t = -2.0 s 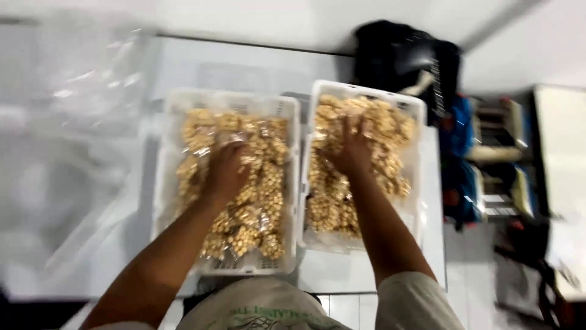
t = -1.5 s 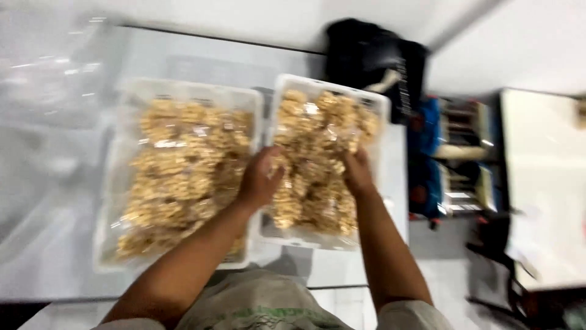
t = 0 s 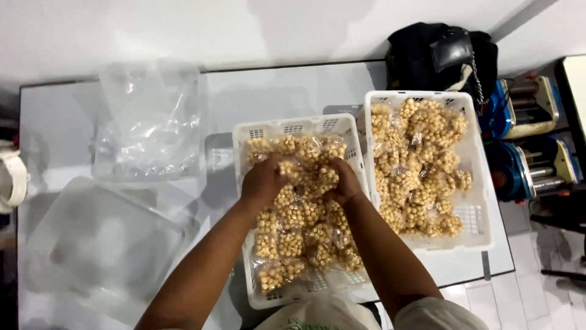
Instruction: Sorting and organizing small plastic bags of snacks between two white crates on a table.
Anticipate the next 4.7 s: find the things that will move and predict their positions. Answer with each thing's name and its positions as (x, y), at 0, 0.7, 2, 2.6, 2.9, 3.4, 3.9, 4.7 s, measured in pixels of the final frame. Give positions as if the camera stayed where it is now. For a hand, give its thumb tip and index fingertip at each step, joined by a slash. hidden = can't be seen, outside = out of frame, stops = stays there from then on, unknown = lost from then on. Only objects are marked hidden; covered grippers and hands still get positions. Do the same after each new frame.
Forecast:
bunch of clear snack bags: (307, 174) (286, 150) (296, 149) stops
bunch of clear snack bags: hidden hidden (388, 121) (379, 136) (385, 136) (423, 169) (457, 202) (451, 206)
left hand: (291, 180)/(286, 165) (257, 159)/(257, 137) (321, 179)/(320, 152) (339, 241)/(336, 215) (344, 250)/(341, 227) (350, 254)/(349, 231) (430, 203)/(414, 192) (278, 267)/(261, 274)
right hand: (337, 162)/(329, 154) (294, 154)/(300, 138) (370, 143)/(372, 126) (368, 155)/(366, 114) (374, 145)/(376, 133) (446, 172)/(447, 171) (479, 202)/(461, 203) (456, 194)/(441, 194)

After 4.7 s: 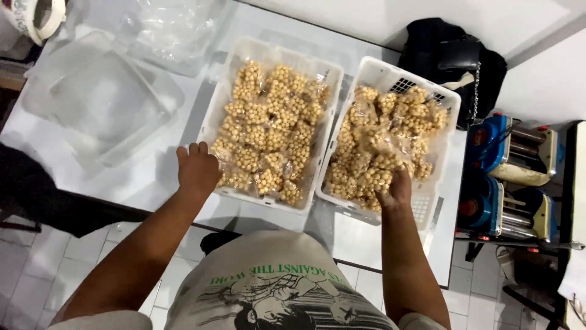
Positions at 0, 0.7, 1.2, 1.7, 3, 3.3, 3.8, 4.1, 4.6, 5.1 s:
bunch of clear snack bags: (386, 160) (312, 174) (317, 178) (310, 188) (322, 176) (326, 175) (330, 168) (300, 163) (265, 155) (268, 162)
small clear bag of round snacks: hidden (255, 139) (223, 161) (209, 171) stops
small clear bag of round snacks: hidden hidden hidden (286, 158) (270, 163) (270, 163) (270, 163) hidden hidden hidden
small clear bag of round snacks: hidden hidden hidden hidden (282, 187) (286, 172) (292, 197) stops
left hand: (223, 170)/(206, 169) (250, 148)/(249, 141) (237, 171)/(236, 160) (276, 160)/(279, 152) (276, 185)/(276, 185) (280, 169)/(279, 168) (290, 205)/(291, 194) (279, 172)/(279, 167) (253, 153)/(245, 147) (264, 187)/(268, 169)
right hand: (394, 150)/(382, 148) (321, 160)/(305, 159) (325, 166)/(316, 153) (317, 167)/(295, 166) (321, 169)/(316, 165) (331, 169)/(322, 167) (331, 164)/(331, 158) (303, 147)/(310, 152) (262, 169)/(276, 144) (313, 146)/(307, 143)

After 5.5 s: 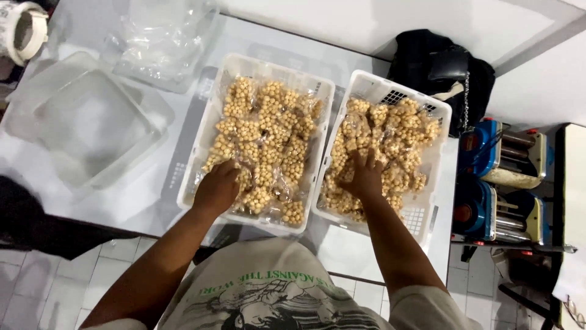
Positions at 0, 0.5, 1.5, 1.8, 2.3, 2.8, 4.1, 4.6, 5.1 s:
bunch of clear snack bags: (362, 170) (362, 170) (251, 165) (221, 144) (227, 129) (230, 153) (242, 148) stops
bunch of clear snack bags: hidden hidden hidden hidden hidden hidden (349, 154) (376, 163) (362, 173)
left hand: (237, 185)/(238, 172) (238, 184)/(242, 165) (214, 166)/(211, 152) (225, 154)/(225, 136) (226, 135)/(212, 136) (221, 169)/(216, 164) (243, 171)/(250, 158) (336, 178)/(336, 150) (332, 166)/(328, 149)
right hand: (338, 187)/(355, 150) (358, 171)/(368, 162) (258, 155)/(260, 155) (232, 127)/(235, 130) (246, 145)/(239, 127) (245, 165)/(243, 158) (329, 166)/(345, 146) (382, 170)/(394, 158) (367, 187)/(374, 177)

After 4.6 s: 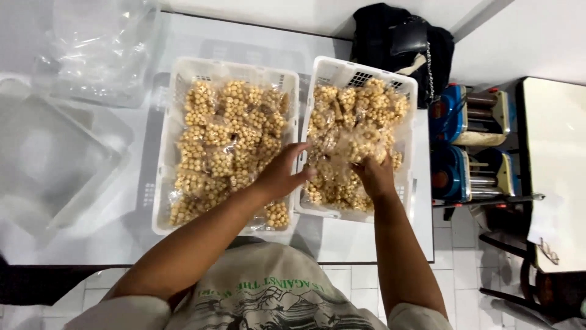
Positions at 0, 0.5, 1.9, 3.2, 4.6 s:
bunch of clear snack bags: (353, 151) (340, 164) (287, 152) (257, 141) (254, 144)
left hand: (315, 176)/(311, 146) (310, 164)/(302, 147) (269, 158)/(269, 138) (239, 136)/(241, 130) (221, 154)/(217, 130)
right hand: (359, 157)/(369, 143) (348, 176)/(353, 164) (279, 171)/(281, 149) (265, 158)/(267, 140) (345, 162)/(372, 126)

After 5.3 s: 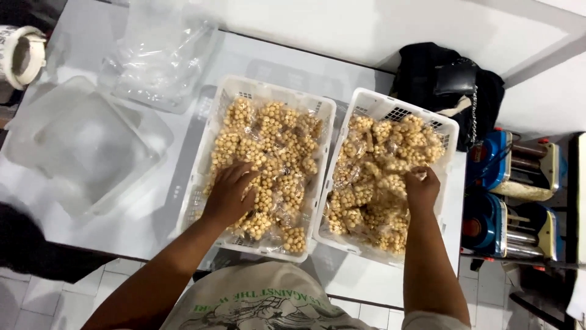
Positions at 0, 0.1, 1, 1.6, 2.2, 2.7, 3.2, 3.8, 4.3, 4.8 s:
bunch of clear snack bags: (398, 179) (401, 184) (311, 151) (289, 130) (291, 135) (295, 140) stops
bunch of clear snack bags: hidden hidden hidden hidden hidden hidden (414, 133) (411, 139) (408, 142) (398, 165)
left hand: (252, 190)/(259, 173) (265, 190)/(273, 174) (229, 132)/(223, 126) (262, 144)/(255, 137) (285, 145)/(283, 129) (270, 128)/(267, 114) (281, 151)/(280, 124) (272, 174)/(277, 152) (294, 174)/(303, 159) (389, 173)/(376, 162)
right hand: (408, 177)/(411, 172) (412, 173)/(419, 173) (313, 151)/(319, 140) (300, 120)/(306, 115) (291, 129)/(294, 122) (294, 163)/(302, 140) (341, 137)/(348, 121) (369, 151)/(391, 128) (394, 146)/(406, 133) (388, 170)/(387, 173)

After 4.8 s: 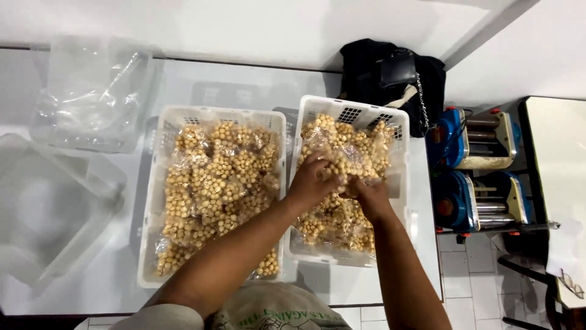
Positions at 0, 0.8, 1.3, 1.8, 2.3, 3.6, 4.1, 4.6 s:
bunch of clear snack bags: (353, 170) (339, 171) (270, 144) (260, 123) (265, 123) (294, 177) (266, 255) (262, 255)
small clear bag of round snacks: hidden (182, 130) (193, 137) (186, 133) stops
left hand: (346, 179)/(334, 168) (176, 130)/(175, 133) (196, 142)/(185, 126) (220, 137)/(218, 124) (261, 131)/(259, 118) (257, 141)/(253, 133) (259, 267)/(267, 254) (253, 248)/(257, 242)
right hand: (348, 174)/(349, 175) (336, 172)/(334, 167) (275, 145)/(271, 142) (255, 122)/(259, 120) (250, 138)/(256, 131) (287, 174)/(287, 176) (270, 254)/(268, 245) (346, 213)/(347, 209)

